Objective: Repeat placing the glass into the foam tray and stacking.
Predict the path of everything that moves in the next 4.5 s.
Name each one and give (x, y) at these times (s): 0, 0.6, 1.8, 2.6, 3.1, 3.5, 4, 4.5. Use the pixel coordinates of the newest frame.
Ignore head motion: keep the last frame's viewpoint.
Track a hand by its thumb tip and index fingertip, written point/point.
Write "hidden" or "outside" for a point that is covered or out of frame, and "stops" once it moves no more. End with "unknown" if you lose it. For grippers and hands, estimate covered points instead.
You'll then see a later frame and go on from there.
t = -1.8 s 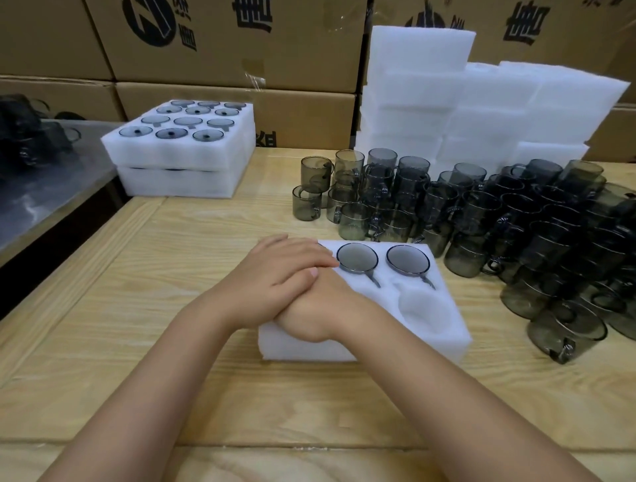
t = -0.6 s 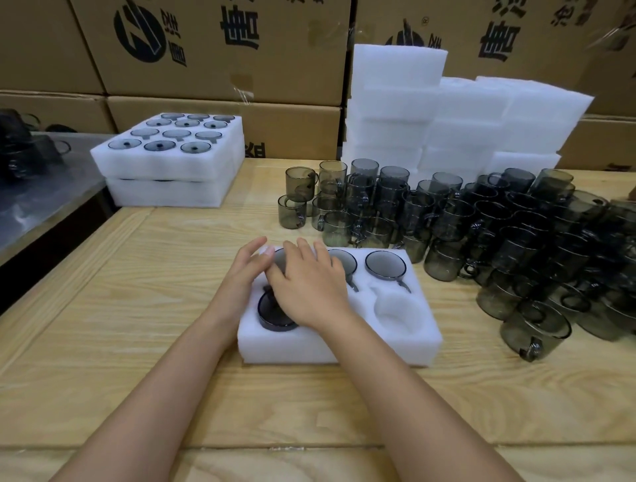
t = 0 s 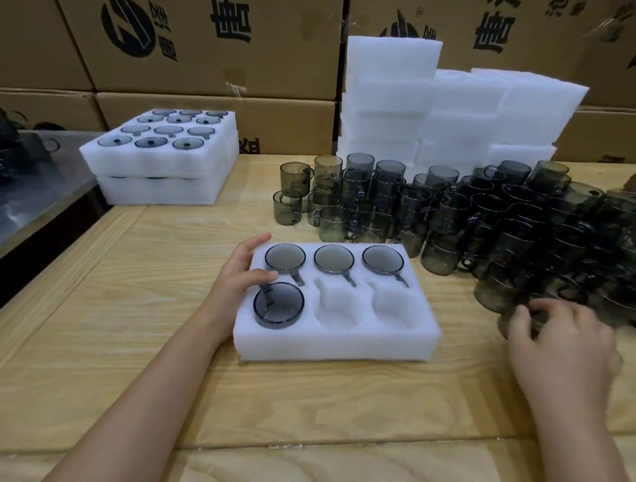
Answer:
smoky glass mug: (527, 323) (483, 318) (347, 280) (338, 297) (333, 316) (330, 306) (326, 293) (322, 279)
left hand: (277, 279)/(276, 238) (274, 274)/(278, 236) (322, 260)/(333, 233) (317, 245)/(332, 234) (369, 256)/(389, 255) (343, 240)/(341, 244) (330, 240)/(319, 225) (320, 244)/(313, 254)
right hand: (527, 309)/(536, 310) (463, 308)/(490, 288) (334, 293)/(335, 242) (315, 304)/(330, 270) (311, 296)/(309, 236) (298, 286)/(299, 230) (329, 228)/(329, 242) (495, 247)/(521, 245)

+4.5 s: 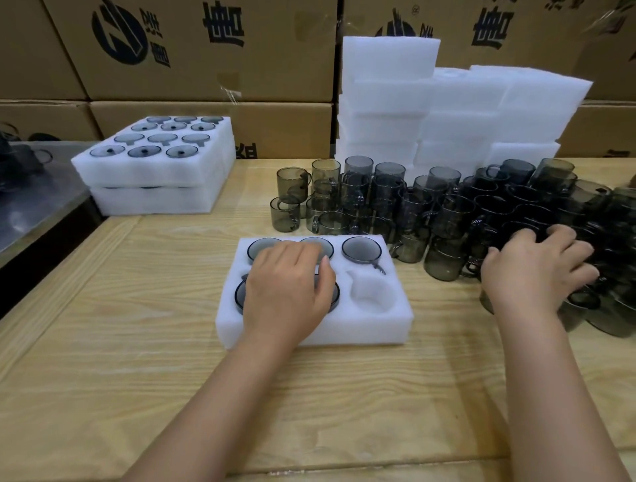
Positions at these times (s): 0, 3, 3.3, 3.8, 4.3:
white foam tray: (316, 293) (310, 291) (276, 292) (177, 270) (124, 237)
smoky glass mug: hidden (362, 288) (163, 226) stops
left hand: (318, 254)/(312, 265) (426, 305)/(412, 258) (383, 328)/(389, 274) (258, 307)/(256, 268) (193, 258)/(187, 231)
right hand: (501, 252)/(528, 249) (380, 247)/(372, 233) (360, 254)/(350, 243) (309, 297)/(311, 266) (303, 305)/(307, 267)

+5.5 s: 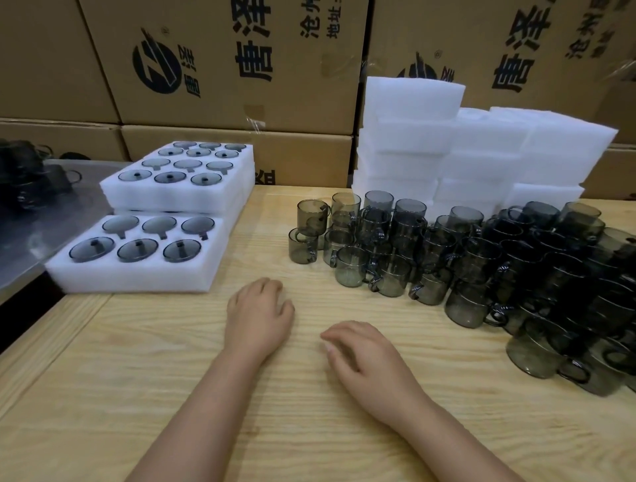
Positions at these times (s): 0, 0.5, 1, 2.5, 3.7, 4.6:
white foam tray: (413, 100) (408, 97) (412, 84) (359, 378) (362, 372) (368, 389)
smoky glass mug: (478, 261) (478, 261) (478, 261) (478, 261) (469, 258) (302, 302)
left hand: (285, 296)/(277, 277) (289, 293)/(282, 276) (289, 293)/(284, 276) (287, 318)/(284, 289) (283, 299)/(285, 287) (282, 294)/(297, 285)
right hand: (322, 342)/(315, 329) (419, 123)/(439, 74) (426, 106)/(434, 88) (451, 351)/(433, 362) (463, 254)/(458, 236) (298, 306)/(294, 279)

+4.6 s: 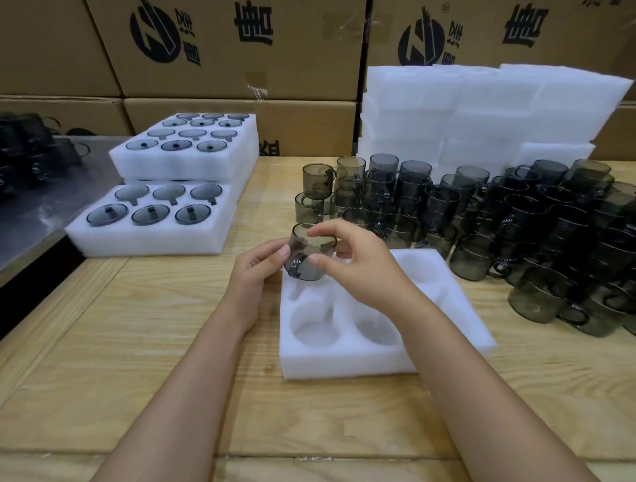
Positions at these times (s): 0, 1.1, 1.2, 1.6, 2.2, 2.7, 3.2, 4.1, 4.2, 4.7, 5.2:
smoky glass mug: (310, 251) (319, 263) (318, 263) (314, 266) (317, 249) stops
smoky glass mug: (439, 206) (439, 206) (439, 206) (439, 206) (436, 204) (433, 202) (379, 246) (366, 246) (366, 249) (364, 254) (364, 257)
left hand: (291, 248)/(305, 241) (301, 249)/(316, 233) (302, 255)/(312, 231) (322, 270)/(312, 231) (307, 272)/(298, 225) (292, 255)/(297, 231) (291, 251)/(294, 223) (366, 245)/(353, 246) (359, 238)/(352, 249) (364, 255)/(360, 224) (360, 236)/(358, 207)
right hand: (307, 256)/(302, 231) (303, 245)/(303, 235) (312, 237)/(308, 234) (308, 247)/(303, 238) (420, 179)/(429, 171) (443, 201)/(442, 199) (404, 256)/(398, 250) (382, 257)/(385, 217) (379, 260)/(380, 221) (369, 264)/(377, 248) (369, 233)/(369, 221)

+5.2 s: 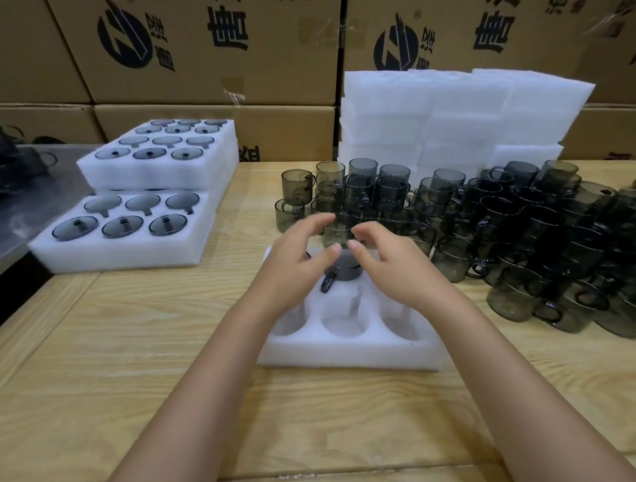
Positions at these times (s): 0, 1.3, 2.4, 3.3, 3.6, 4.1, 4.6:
smoky glass mug: (392, 197) (390, 197) (393, 236) (386, 262) (383, 262) stops
left hand: (339, 243)/(337, 213) (275, 267)/(284, 250) (269, 272)/(283, 244) (270, 272)/(285, 244) (358, 240)/(367, 226) (387, 279)/(374, 245) (264, 223)/(275, 213)
right hand: (348, 240)/(348, 227) (370, 203)/(370, 187) (395, 229)/(404, 234) (363, 268)/(366, 233) (387, 238)/(374, 226) (377, 252)/(369, 234) (392, 241)/(390, 231)

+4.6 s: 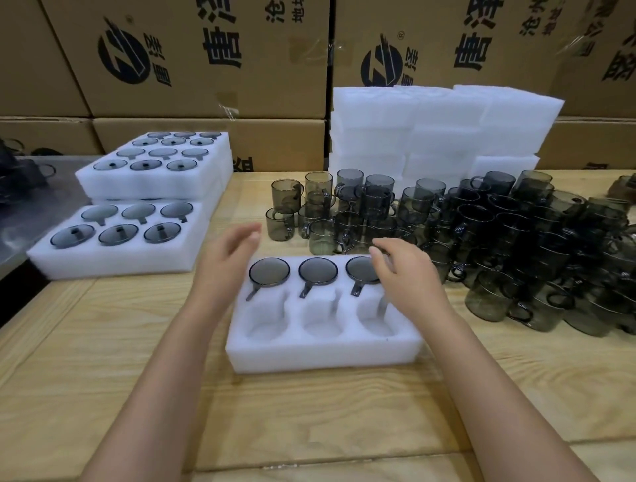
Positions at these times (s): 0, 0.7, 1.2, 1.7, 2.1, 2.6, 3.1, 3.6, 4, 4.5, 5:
smoky glass mug: (460, 206) (455, 208) (376, 239) (265, 264) (267, 273) (262, 291) (266, 308) (262, 314) (263, 315) (264, 334) (260, 325)
left hand: (253, 231)/(263, 221) (245, 255)/(253, 246) (244, 258)/(249, 246) (245, 255)/(261, 241) (260, 284)/(270, 239) (255, 293)/(273, 257) (257, 286)/(274, 256) (248, 299)/(270, 249) (254, 300)/(278, 257) (298, 264)/(323, 263) (273, 247)/(280, 231)
right hand: (374, 247)/(374, 238) (465, 229)/(460, 205) (400, 233)/(382, 217) (298, 266)/(276, 259) (279, 279)/(276, 257) (262, 299)/(260, 255) (271, 320)/(257, 270) (260, 327)/(243, 280) (259, 334)/(244, 289) (257, 307)/(243, 259) (250, 290)/(240, 257)

